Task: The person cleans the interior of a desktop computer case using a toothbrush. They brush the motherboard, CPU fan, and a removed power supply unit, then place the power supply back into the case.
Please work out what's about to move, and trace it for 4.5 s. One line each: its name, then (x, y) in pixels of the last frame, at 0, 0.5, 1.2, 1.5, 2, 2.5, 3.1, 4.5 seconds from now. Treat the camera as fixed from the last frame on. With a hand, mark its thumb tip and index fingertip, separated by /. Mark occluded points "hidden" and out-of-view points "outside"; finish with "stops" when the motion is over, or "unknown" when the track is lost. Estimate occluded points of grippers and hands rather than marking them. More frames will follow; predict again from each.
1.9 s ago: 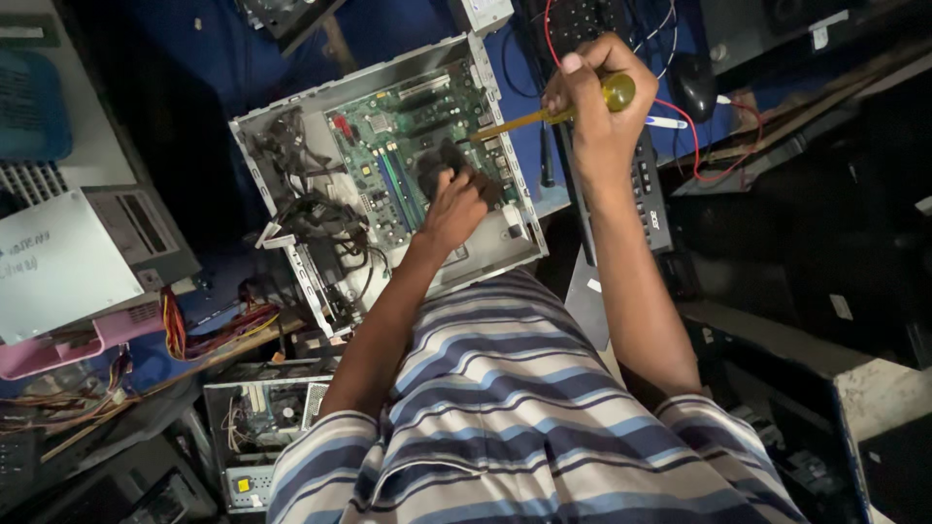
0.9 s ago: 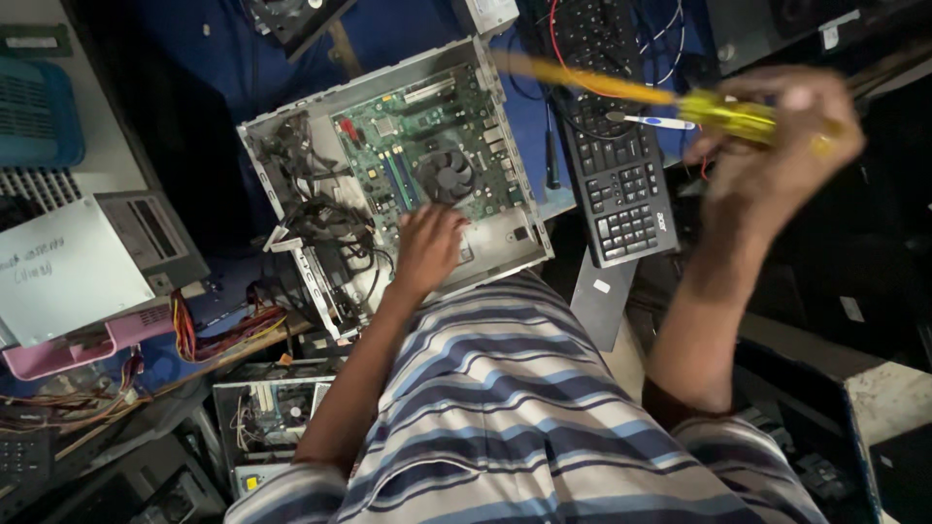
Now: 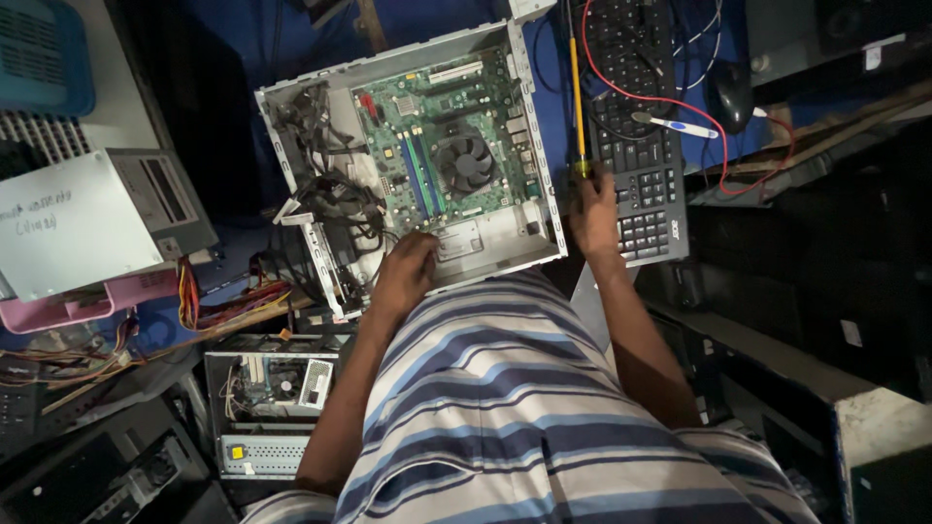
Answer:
small black screwdriver: (564, 143) (564, 143) (585, 178) (615, 170) (515, 201) (489, 198) (492, 189) hidden
left hand: (431, 257)/(437, 244) (434, 259)/(440, 242) (436, 260)/(441, 245) (439, 263)/(447, 247) (439, 263)/(447, 250) (442, 264)/(447, 252) (443, 247)/(447, 238) (478, 189)/(470, 179)
right hand: (582, 200)/(578, 172) (565, 192)/(586, 173) (590, 176)/(602, 166) (645, 178)/(644, 164) (582, 186)/(581, 174) (540, 182)/(543, 168) (512, 154)/(518, 143) (471, 185)/(478, 171)

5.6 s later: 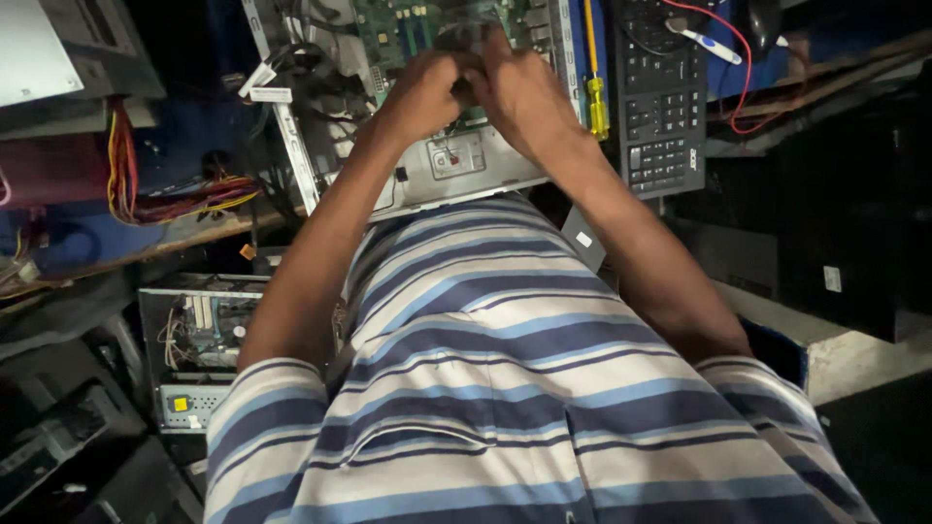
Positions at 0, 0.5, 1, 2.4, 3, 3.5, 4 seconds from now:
left hand: (474, 91)/(484, 75) (473, 96)/(492, 78) (491, 91)/(477, 77) (414, 83)/(411, 72) (354, 55)/(356, 50) (365, 54)/(367, 60) (370, 47)/(371, 50)
right hand: (475, 74)/(489, 35) (476, 99)/(485, 56) (484, 92)/(477, 65) (459, 119)/(484, 119) (487, 125)/(489, 110) (495, 104)/(504, 106) (484, 115)/(484, 97)

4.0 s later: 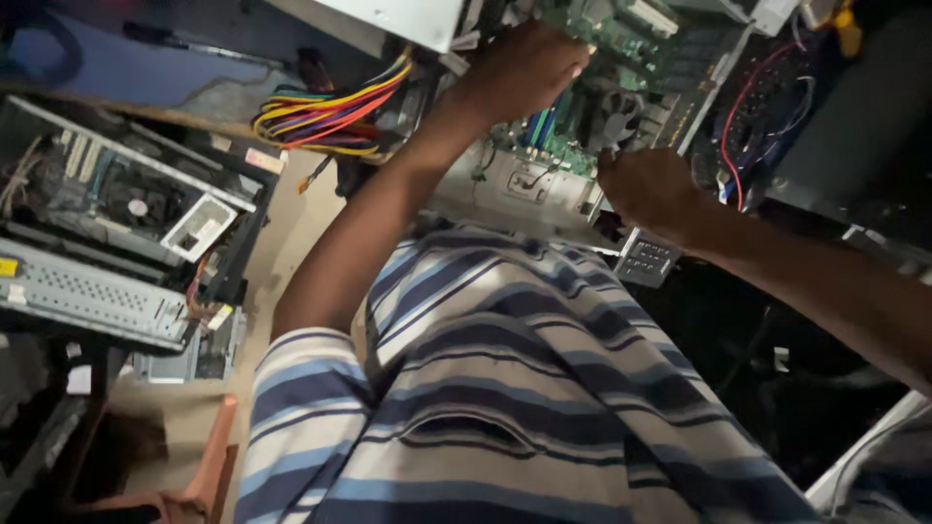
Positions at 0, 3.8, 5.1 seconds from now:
right hand: (614, 186)/(615, 167) (631, 166)/(630, 153) (664, 255)/(667, 246)

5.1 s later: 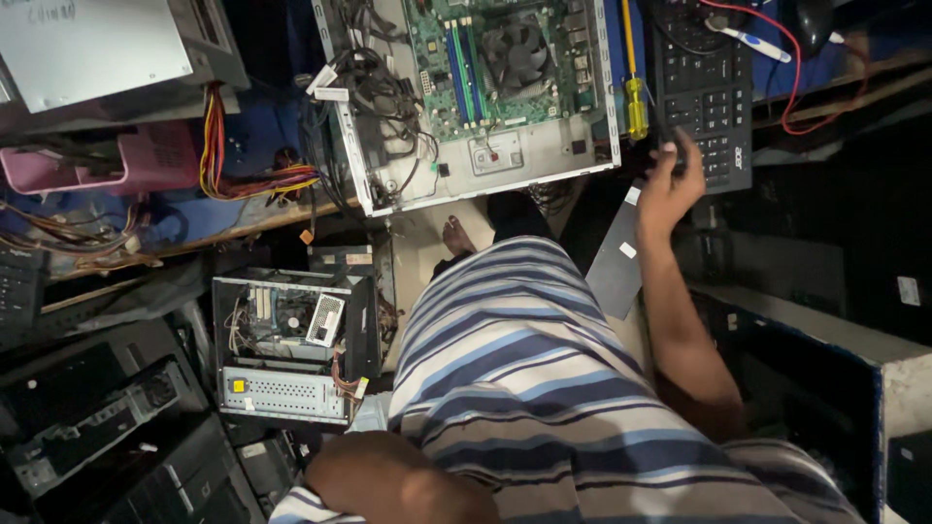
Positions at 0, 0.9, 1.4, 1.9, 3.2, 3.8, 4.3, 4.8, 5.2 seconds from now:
small black screwdriver: (661, 125) (601, 86) (608, 96) (598, 99) (598, 99) (598, 99) hidden hidden hidden
white and blue toothbrush: (751, 41) (751, 41) (751, 41) (751, 41) (751, 41) (751, 41) (744, 42) (673, 133) (623, 159)
silver coin cell battery: hidden hidden hidden hidden hidden hidden outside (527, 67) (485, 95)
left hand: (521, 523)/(511, 470) (597, 420)/(567, 353) (521, 248)/(486, 198) (424, 166)/(419, 152) outside outside outside (520, 78)/(526, 46) (447, 50)/(496, 35)
right hand: (669, 143)/(675, 129) (617, 112)/(617, 96) (610, 131)/(623, 108) (609, 131)/(633, 110) (579, 90)/(601, 71) (588, 90)/(599, 73) (765, 36)/(776, 11) (697, 117)/(695, 116) (583, 153)/(583, 140)

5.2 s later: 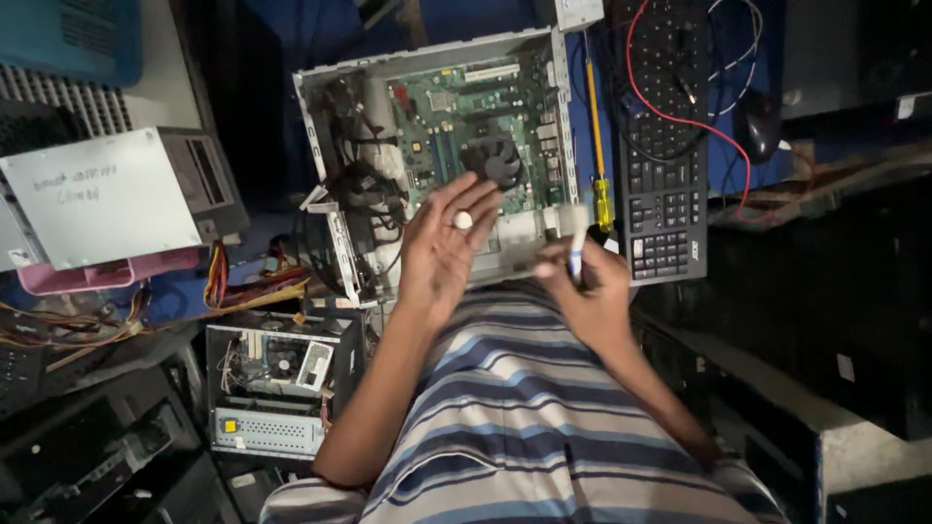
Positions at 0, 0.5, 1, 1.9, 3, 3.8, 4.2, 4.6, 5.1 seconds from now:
white and blue toothbrush: (577, 253) (555, 236) (532, 268) (530, 285) (564, 245) (579, 280) (572, 260) (529, 281) (544, 263)
silver coin cell battery: (463, 220) (499, 248) (480, 247) (479, 258) (472, 277) (479, 276) (497, 278) (475, 253) (467, 261)
left hand: (434, 193)/(471, 175) (480, 244)/(493, 215) (468, 255)/(463, 243) (464, 269)/(461, 256) (458, 281)/(452, 274) (468, 282)/(460, 279) (488, 289)/(482, 272) (463, 261)/(450, 247) (453, 268)/(446, 254)
right hand: (539, 260)/(539, 250) (505, 255)/(509, 237) (539, 274)/(537, 267) (539, 280)/(543, 276) (548, 263)/(553, 265) (524, 277)/(526, 261) (505, 281)/(510, 268) (530, 281)/(519, 267) (535, 272)/(532, 270)

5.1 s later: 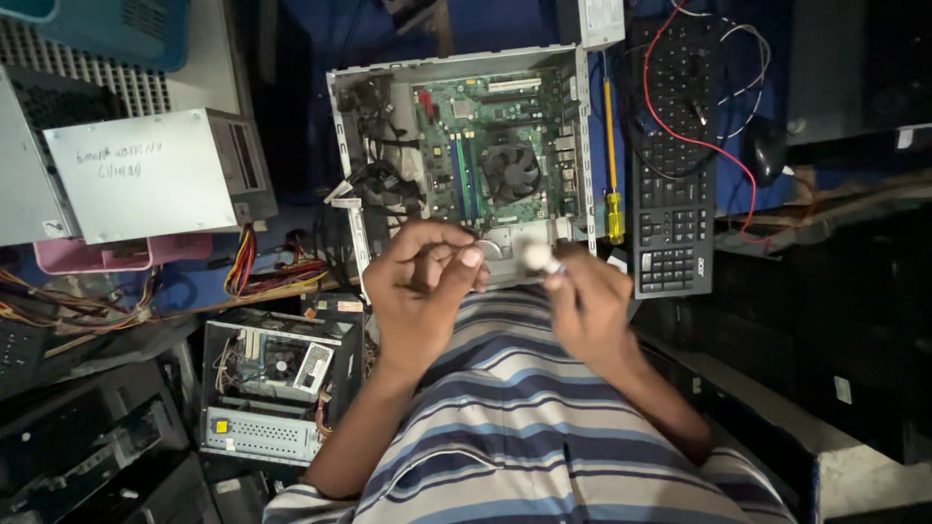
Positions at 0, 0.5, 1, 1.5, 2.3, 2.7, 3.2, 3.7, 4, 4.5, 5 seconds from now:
white and blue toothbrush: (550, 265) (564, 252) (557, 265) (528, 288) (530, 268) (535, 263) (619, 229) (615, 248) (618, 237) (618, 224) (654, 236)
silver coin cell battery: (488, 250) (514, 279) (496, 272) (477, 268) (484, 262) (495, 250) (543, 226) (572, 204) (569, 193) (573, 198) (573, 219)
left hand: (473, 255)/(467, 242) (497, 276)/(502, 270) (497, 286)/(488, 258) (487, 281)/(472, 247) (489, 270)/(483, 240) (501, 261)/(498, 232) (541, 237)/(537, 206) (567, 217)/(565, 190) (562, 205)/(570, 184) (565, 211)/(569, 189) (559, 219)/(580, 196)
right hand: (549, 267)/(545, 266) (528, 272)/(520, 273) (562, 266)/(523, 275) (538, 288)/(530, 276) (535, 275)/(525, 257) (543, 270)/(540, 265) (606, 243)/(589, 237) (605, 252)/(587, 236) (612, 240)/(607, 230) (616, 233)/(614, 223) (614, 234)/(611, 220)

